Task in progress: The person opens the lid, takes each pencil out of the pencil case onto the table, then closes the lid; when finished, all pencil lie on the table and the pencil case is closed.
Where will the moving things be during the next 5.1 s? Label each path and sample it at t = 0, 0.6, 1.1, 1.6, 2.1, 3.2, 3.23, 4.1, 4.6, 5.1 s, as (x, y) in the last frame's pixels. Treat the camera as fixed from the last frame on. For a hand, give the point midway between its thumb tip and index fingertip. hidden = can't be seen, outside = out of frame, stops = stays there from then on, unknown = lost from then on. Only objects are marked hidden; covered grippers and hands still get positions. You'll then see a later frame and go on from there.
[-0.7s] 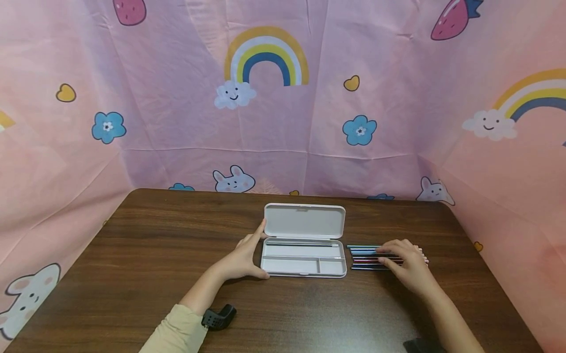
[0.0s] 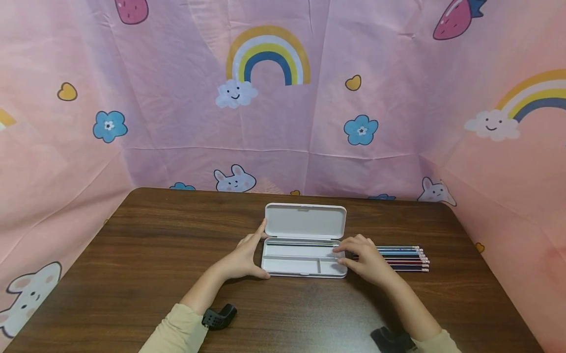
dark striped pencil: (303, 257) (303, 257) (304, 257) (305, 256) (309, 254) (381, 269) (383, 269) (392, 272) stops
right hand: (327, 256) (320, 261) (320, 261) (321, 260) (327, 254) (394, 269) (395, 270) (407, 275) (406, 273) (393, 265)

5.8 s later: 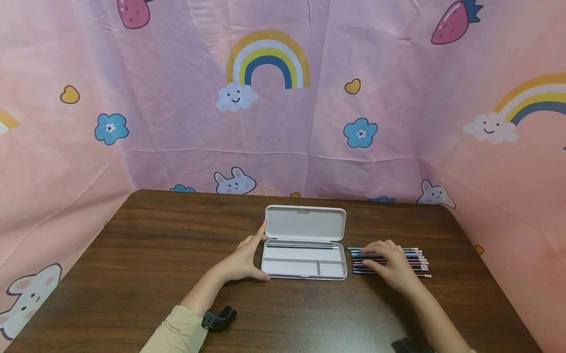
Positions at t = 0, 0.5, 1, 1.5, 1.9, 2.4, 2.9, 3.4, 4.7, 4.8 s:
dark striped pencil: (303, 247) (303, 247) (303, 247) (304, 248) (304, 251) (304, 254) (314, 253) (340, 258) (396, 276) (396, 277)
right hand: (353, 257) (333, 252) (323, 252) (321, 254) (320, 255) (320, 254) (332, 252) (359, 257) (416, 278) (416, 279)

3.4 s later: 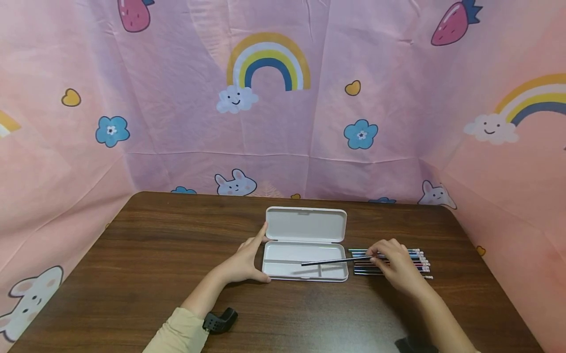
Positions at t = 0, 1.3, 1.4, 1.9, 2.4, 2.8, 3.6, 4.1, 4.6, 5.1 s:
dark striped pencil: (341, 260) (397, 277) stops
right hand: (360, 258) (417, 280) (417, 280) (416, 281) (415, 281) (414, 279) (384, 259) (355, 244) (340, 229) (333, 218)

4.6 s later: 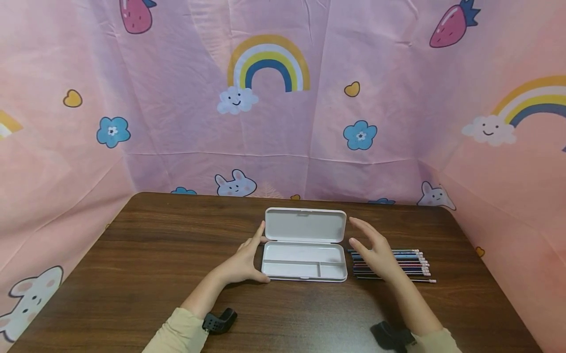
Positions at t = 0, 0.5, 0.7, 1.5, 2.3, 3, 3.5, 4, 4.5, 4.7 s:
white pencil case lid: (305, 226) (305, 226) (305, 225) (305, 232) (304, 243) (303, 249) (305, 254) (306, 258) stops
left hand: (259, 249) (259, 250) (258, 249) (258, 249) (259, 250) (264, 258) (262, 274) (264, 281) unknown
right hand: (340, 229) (332, 218) (331, 218) (333, 236) (330, 257) (329, 268) (330, 274) (329, 282) (327, 286) unknown

